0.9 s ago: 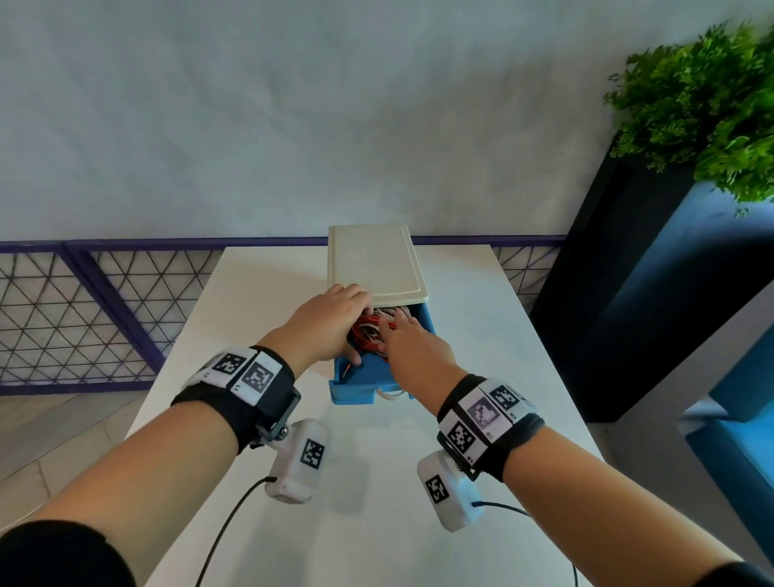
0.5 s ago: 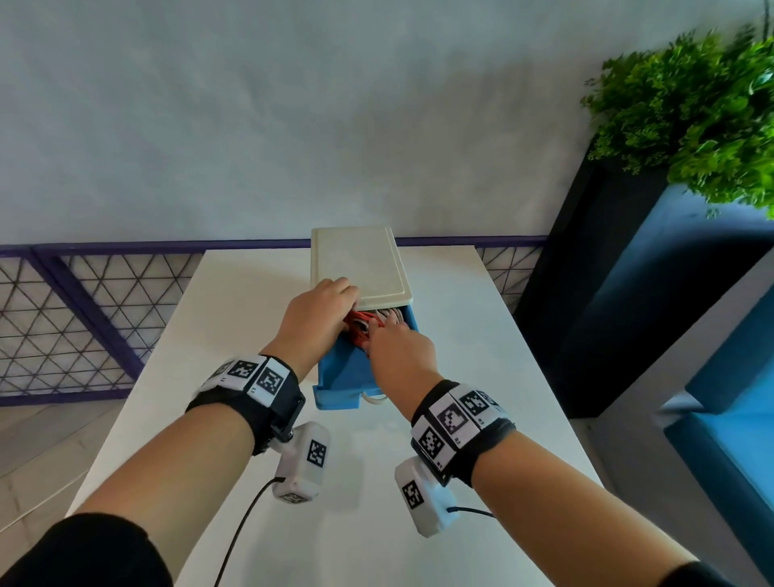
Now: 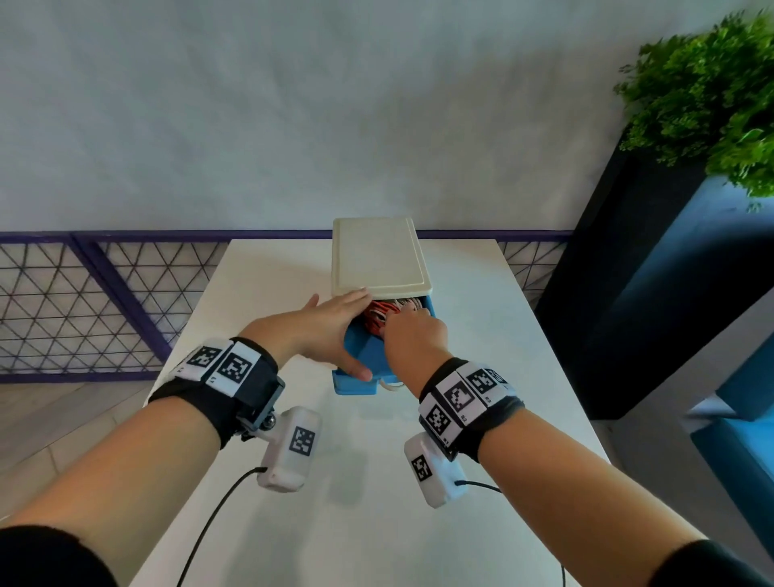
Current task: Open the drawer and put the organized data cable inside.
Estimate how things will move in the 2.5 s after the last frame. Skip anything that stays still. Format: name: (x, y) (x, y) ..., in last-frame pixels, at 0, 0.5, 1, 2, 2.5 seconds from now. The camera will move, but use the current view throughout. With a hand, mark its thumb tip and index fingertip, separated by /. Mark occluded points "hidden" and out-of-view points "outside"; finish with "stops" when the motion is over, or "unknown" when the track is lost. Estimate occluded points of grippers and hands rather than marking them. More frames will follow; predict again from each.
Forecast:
blue plastic drawer: (377, 355) (373, 352) (370, 342) (382, 308) (380, 307)
left hand: (370, 379)/(370, 293) (374, 376)/(378, 287) (371, 361)/(376, 309) (362, 296)/(373, 297) (364, 301)/(379, 295)
right hand: (393, 332)/(399, 309) (385, 338)/(394, 298) (382, 329)/(390, 302) (410, 306)/(390, 288) (404, 301)/(390, 287)

